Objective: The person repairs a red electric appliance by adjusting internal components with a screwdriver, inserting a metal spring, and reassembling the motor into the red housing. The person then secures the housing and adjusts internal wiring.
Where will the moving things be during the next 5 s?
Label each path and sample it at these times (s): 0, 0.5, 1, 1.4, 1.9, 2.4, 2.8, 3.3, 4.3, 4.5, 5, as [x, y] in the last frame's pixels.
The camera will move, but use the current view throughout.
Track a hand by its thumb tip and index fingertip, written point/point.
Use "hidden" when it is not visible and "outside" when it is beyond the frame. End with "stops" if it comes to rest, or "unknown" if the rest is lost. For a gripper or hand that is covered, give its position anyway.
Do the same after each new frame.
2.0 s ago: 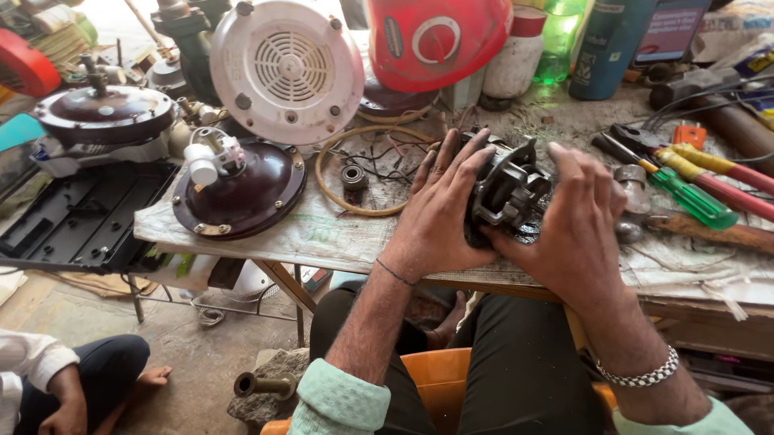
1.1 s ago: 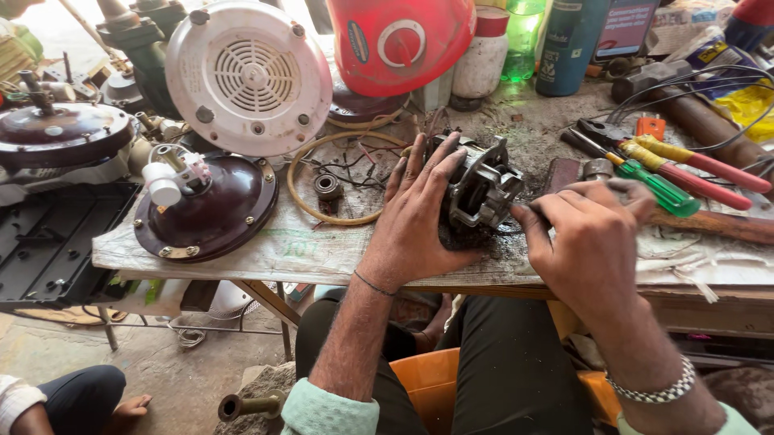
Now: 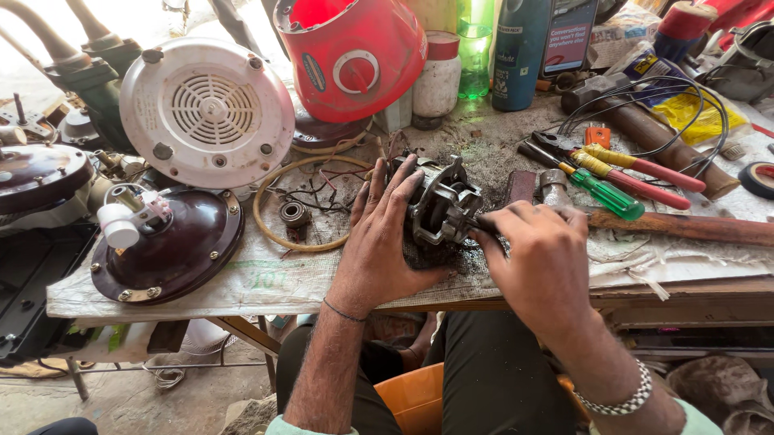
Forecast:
left hand: [448, 271]/[418, 171] [447, 269]/[417, 171] [447, 269]/[418, 172] [445, 247]/[418, 174] [448, 247]/[418, 173] stops
right hand: [477, 238]/[489, 225] [476, 240]/[494, 220] [469, 238]/[500, 235] [483, 224]/[499, 247] [479, 233]/[489, 230] [478, 224]/[491, 234] [477, 235]/[490, 230] [479, 234]/[494, 230] [479, 232]/[491, 228] [479, 221]/[494, 238] [478, 219]/[493, 237]

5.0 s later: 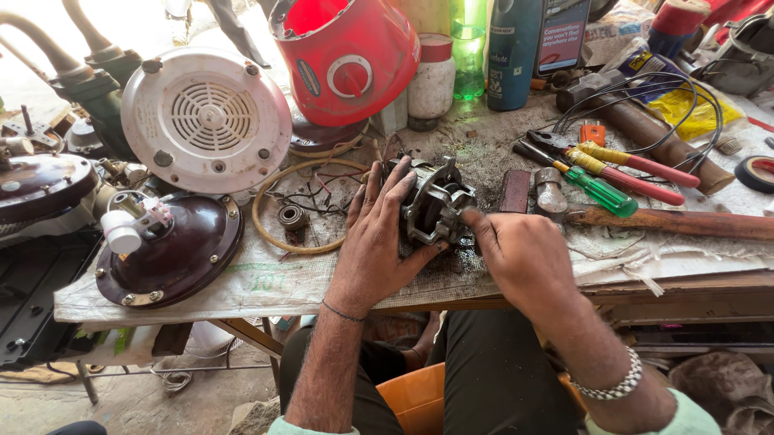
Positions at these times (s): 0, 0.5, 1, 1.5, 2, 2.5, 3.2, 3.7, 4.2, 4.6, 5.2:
left hand: [442, 246]/[410, 174] [440, 246]/[409, 173] [440, 245]/[409, 173] [441, 245]/[410, 172] [439, 247]/[410, 172] [427, 247]/[412, 171] stops
right hand: [467, 221]/[484, 238] [468, 221]/[484, 239] [468, 222]/[487, 238] [470, 228]/[486, 234] [467, 230]/[484, 230] [467, 231]/[486, 230] [468, 219]/[489, 244] [470, 224]/[484, 230] [471, 228]/[483, 231] [475, 238]/[487, 220] [467, 233]/[478, 225]

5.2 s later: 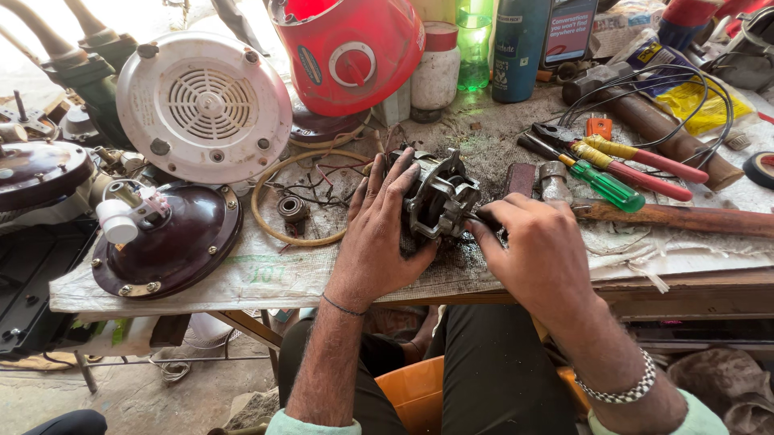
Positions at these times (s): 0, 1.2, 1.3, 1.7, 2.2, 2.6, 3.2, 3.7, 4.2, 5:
grey metal electric motor with wires: [435, 195] [434, 195] [434, 195] [433, 194] [434, 195] [424, 192] [431, 183] [500, 115] [450, 181] [440, 207]
left hand: [428, 245]/[415, 165] [428, 247]/[411, 167] [428, 246]/[411, 166] [427, 247]/[410, 167] [428, 246]/[411, 166] [401, 235]/[369, 155] [344, 221]/[302, 188] [408, 232]/[388, 206] [288, 152]/[282, 150] [353, 199]/[349, 166]
right hand: [471, 227]/[483, 220] [472, 222]/[489, 228] [471, 214]/[488, 225] [470, 221]/[484, 226] [468, 218]/[487, 227] [427, 240]/[478, 143] [421, 229]/[448, 143] [478, 178]/[533, 83] [459, 233]/[467, 162] [480, 252]/[452, 210]

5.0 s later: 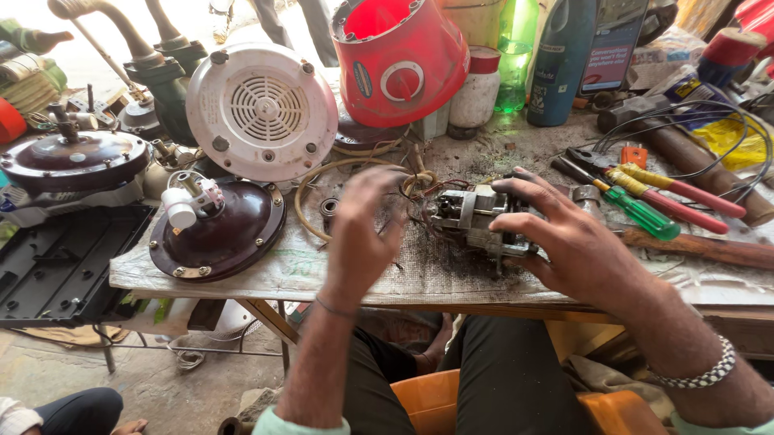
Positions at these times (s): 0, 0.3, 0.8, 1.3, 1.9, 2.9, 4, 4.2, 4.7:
small metal coil spring: hidden hidden hidden hidden hidden hidden [445, 258] [459, 258] [430, 237]
left hand: [402, 208]/[402, 177] [448, 233]/[450, 196] [359, 209]/[348, 192] [355, 231]/[320, 215] [325, 236]/[326, 222] [339, 229]/[329, 225] [434, 266]/[434, 257] [450, 265]/[453, 256] [426, 251]/[427, 234]
right hand: [517, 267]/[495, 225] [540, 254]/[526, 216] [537, 253]/[510, 235] [523, 268]/[494, 237] [514, 289]/[483, 239] [556, 302]/[535, 230] [465, 285]/[464, 253] [471, 273]/[476, 245] [522, 259]/[511, 250]

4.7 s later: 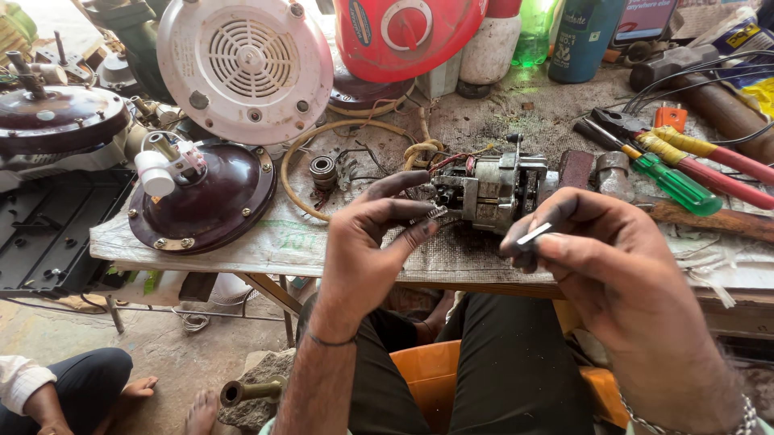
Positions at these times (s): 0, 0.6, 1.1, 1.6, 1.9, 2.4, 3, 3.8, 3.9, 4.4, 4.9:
grey metal electric motor with wires: [487, 191] [487, 191] [504, 179] [487, 177] [467, 177] [461, 179] [448, 181] [459, 176] [461, 174] [462, 179] [467, 179]
small metal coil spring: [437, 213] hidden hidden hidden hidden hidden hidden [415, 200] [421, 200] [478, 213] [475, 215]
small rectangular carbon brush: [533, 234] [614, 189] [546, 202] [491, 212] [455, 216] [451, 213] hidden hidden hidden hidden hidden
left hand: [431, 229]/[433, 209] [459, 255]/[442, 145] [500, 224]/[467, 165] [484, 218]/[462, 163] [464, 225]/[447, 162] [464, 230]/[440, 163] [479, 274]/[414, 149] [442, 295]/[419, 159] [445, 300]/[421, 159] [454, 234]/[444, 189] [462, 233]/[456, 204]
right hand: [549, 242]/[535, 230] [627, 217]/[627, 189] [620, 197]/[623, 170] [502, 229]/[502, 204] [472, 235]/[463, 208] [467, 233]/[459, 207] [464, 228]/[462, 209] [452, 216]/[455, 186] [442, 216]/[444, 189] [500, 230]/[505, 208] [476, 240]/[487, 212]

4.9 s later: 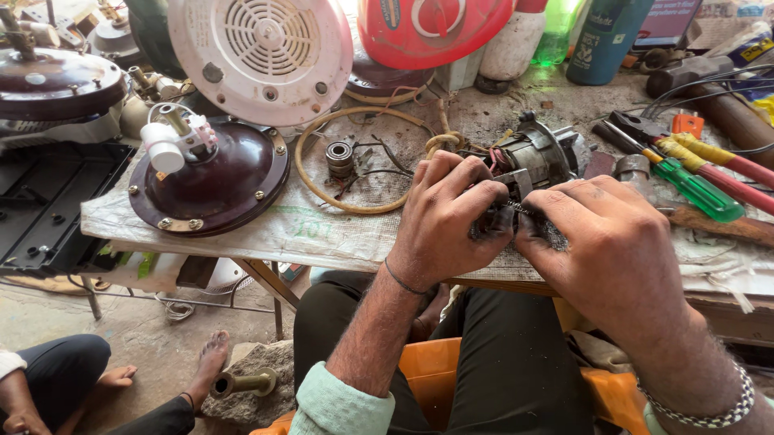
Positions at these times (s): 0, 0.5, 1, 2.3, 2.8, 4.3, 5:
small metal coil spring: [520, 208] [499, 207] [503, 202] [507, 201] [503, 209] hidden hidden
left hand: [502, 226]/[501, 195] [495, 225]/[493, 194] [497, 217]/[498, 190] [492, 215]/[503, 189] [488, 219]/[498, 193] [488, 205]/[497, 183] [496, 199]/[501, 156]
right hand: [520, 234]/[535, 204] [506, 220]/[513, 198] [509, 221]/[513, 204] [513, 213]/[527, 194] [509, 223]/[518, 207] [525, 232]/[506, 201] [516, 246]/[509, 203]

